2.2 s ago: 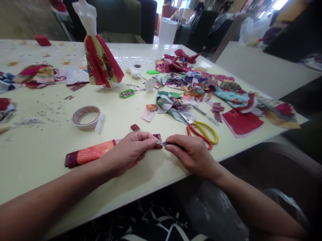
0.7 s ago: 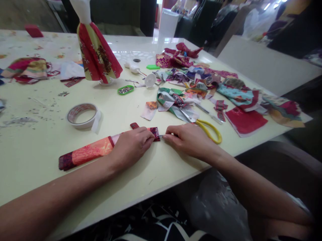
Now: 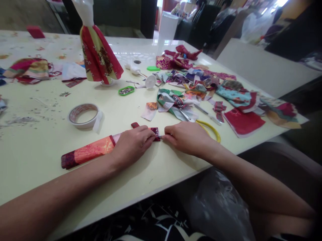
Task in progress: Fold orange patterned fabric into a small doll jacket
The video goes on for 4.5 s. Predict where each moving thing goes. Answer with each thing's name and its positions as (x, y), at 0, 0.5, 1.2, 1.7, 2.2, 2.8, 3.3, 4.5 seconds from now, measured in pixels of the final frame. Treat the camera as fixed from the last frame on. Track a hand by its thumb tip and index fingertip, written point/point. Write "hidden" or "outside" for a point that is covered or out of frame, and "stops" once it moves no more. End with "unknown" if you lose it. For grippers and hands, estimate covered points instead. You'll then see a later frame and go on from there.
orange patterned doll jacket: (111, 143) (113, 140) (112, 140) (111, 144) (120, 146) (127, 153) (137, 157) (119, 162)
small metal tweezers: (163, 137) (162, 138) (164, 139) (165, 139) (175, 137) (158, 155) (169, 139) (99, 138)
left hand: (154, 137)/(153, 140) (157, 138)/(151, 140) (154, 138)/(154, 139) (153, 133)/(155, 136) (141, 120)/(142, 123) (134, 134)/(136, 134) (86, 140)/(93, 141) (77, 141)/(93, 142)
right hand: (164, 136)/(171, 139) (164, 137)/(171, 138) (165, 141)/(172, 142) (165, 141)/(172, 141) (176, 138)/(183, 141) (163, 151)/(159, 151) (163, 147)/(166, 134) (98, 143)/(108, 137)

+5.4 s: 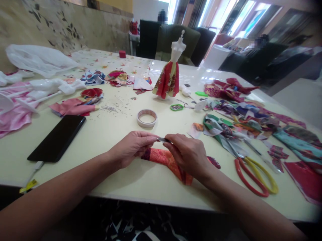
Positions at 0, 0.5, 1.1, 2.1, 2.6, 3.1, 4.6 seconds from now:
small metal tweezers: (164, 140) (164, 140) (164, 141) (150, 150) (149, 150) (149, 151) (152, 142)
left hand: (160, 138)/(160, 143) (159, 138)/(157, 144) (159, 139)/(158, 144) (140, 134)/(135, 135) (144, 147)/(138, 143) (145, 148)/(140, 145) (142, 131)/(139, 130)
right hand: (165, 143)/(165, 141) (165, 143)/(165, 141) (166, 143)/(163, 143) (151, 150)/(155, 153) (150, 150)/(157, 153) (152, 151)/(159, 154) (153, 147)/(156, 143)

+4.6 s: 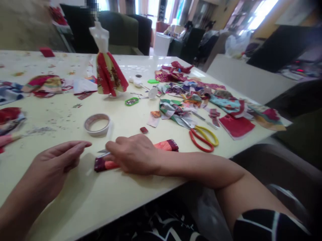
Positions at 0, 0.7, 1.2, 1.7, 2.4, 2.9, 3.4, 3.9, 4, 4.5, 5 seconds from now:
small metal tweezers: (104, 153) (107, 146) (106, 147) (108, 160) (107, 161) (112, 160) (111, 159) (105, 155) (103, 157) (103, 159) (102, 160)
left hand: (90, 145)/(90, 144) (91, 150)/(103, 150) (92, 150)/(104, 151) (93, 155)/(91, 155) (98, 162)/(95, 160) (97, 165)/(96, 163) (79, 144)/(87, 147) (67, 137)/(98, 131) (68, 138)/(99, 131) (72, 140)/(102, 133) (69, 142)/(101, 132)
right hand: (106, 159)/(112, 151) (108, 149)/(118, 147) (106, 151)/(116, 147) (109, 163)/(118, 161) (111, 162)/(118, 161) (117, 162)/(125, 160) (114, 164)/(125, 160) (105, 159)/(112, 154) (103, 162)/(106, 155) (105, 161)/(109, 156) (103, 163)/(110, 158)

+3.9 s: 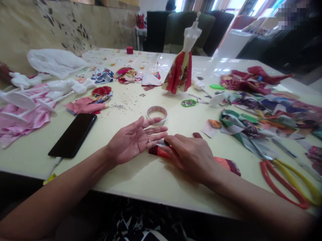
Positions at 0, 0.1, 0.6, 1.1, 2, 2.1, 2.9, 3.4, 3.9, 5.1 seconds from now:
small metal tweezers: (163, 143) (161, 143) (160, 145) (159, 146) (157, 146) (157, 147) (155, 148) (160, 152) (162, 149) (160, 145)
left hand: (145, 117)/(163, 120) (146, 117)/(164, 120) (149, 120)/(168, 123) (149, 121)/(168, 122) (150, 139)/(147, 139) (149, 139)/(146, 139) (149, 146)/(147, 145) (149, 147)/(147, 146) (149, 127)/(151, 130) (151, 122)/(168, 122)
right hand: (163, 146)/(167, 144) (162, 148)/(162, 142) (162, 148)/(163, 145) (162, 148)/(164, 146) (161, 151)/(166, 152) (160, 151)/(166, 152) (161, 150)/(164, 152) (166, 154)/(171, 156) (164, 151)/(172, 153) (161, 148)/(162, 145)

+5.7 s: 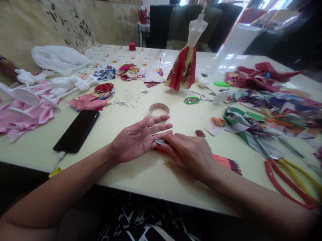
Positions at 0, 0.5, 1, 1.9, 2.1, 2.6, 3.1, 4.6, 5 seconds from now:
small metal tweezers: (162, 142) (166, 135) (165, 135) (166, 134) (167, 135) (168, 135) (168, 136) (155, 144) (154, 144)
left hand: (151, 115)/(169, 117) (162, 134)/(158, 140) (162, 133)/(159, 139) (163, 137)/(161, 139) (165, 137)/(160, 139) (163, 136)/(159, 138) (163, 136)/(159, 138) (147, 140)/(150, 140) (150, 142)/(149, 140)
right hand: (164, 144)/(163, 140) (168, 138)/(170, 139) (168, 137)/(169, 141) (168, 136)/(170, 139) (168, 136)/(170, 139) (169, 137)/(170, 140) (169, 137)/(170, 140) (157, 146)/(162, 147) (156, 147)/(161, 147)

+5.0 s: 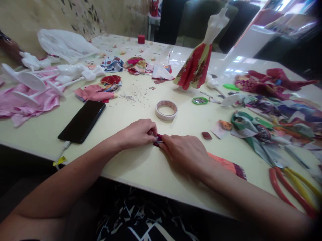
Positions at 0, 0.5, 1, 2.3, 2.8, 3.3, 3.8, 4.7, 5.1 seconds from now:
small metal tweezers: (160, 142) (161, 142) (162, 142) (165, 141) (187, 122) (192, 118) (197, 115) (179, 133) (185, 124)
left hand: (156, 139)/(155, 137) (155, 139)/(154, 138) (155, 139)/(154, 138) (159, 138)/(157, 136) (149, 116)/(147, 117) (147, 102)/(147, 103) (150, 103)/(150, 106) (164, 111)/(161, 108) (179, 120)/(174, 115)
right hand: (162, 144)/(167, 145) (164, 146)/(169, 146) (165, 146)/(169, 146) (167, 144)/(173, 147) (187, 125)/(193, 129) (193, 120)/(196, 122) (198, 116)/(200, 118) (180, 133)/(187, 136) (185, 126)/(186, 129)

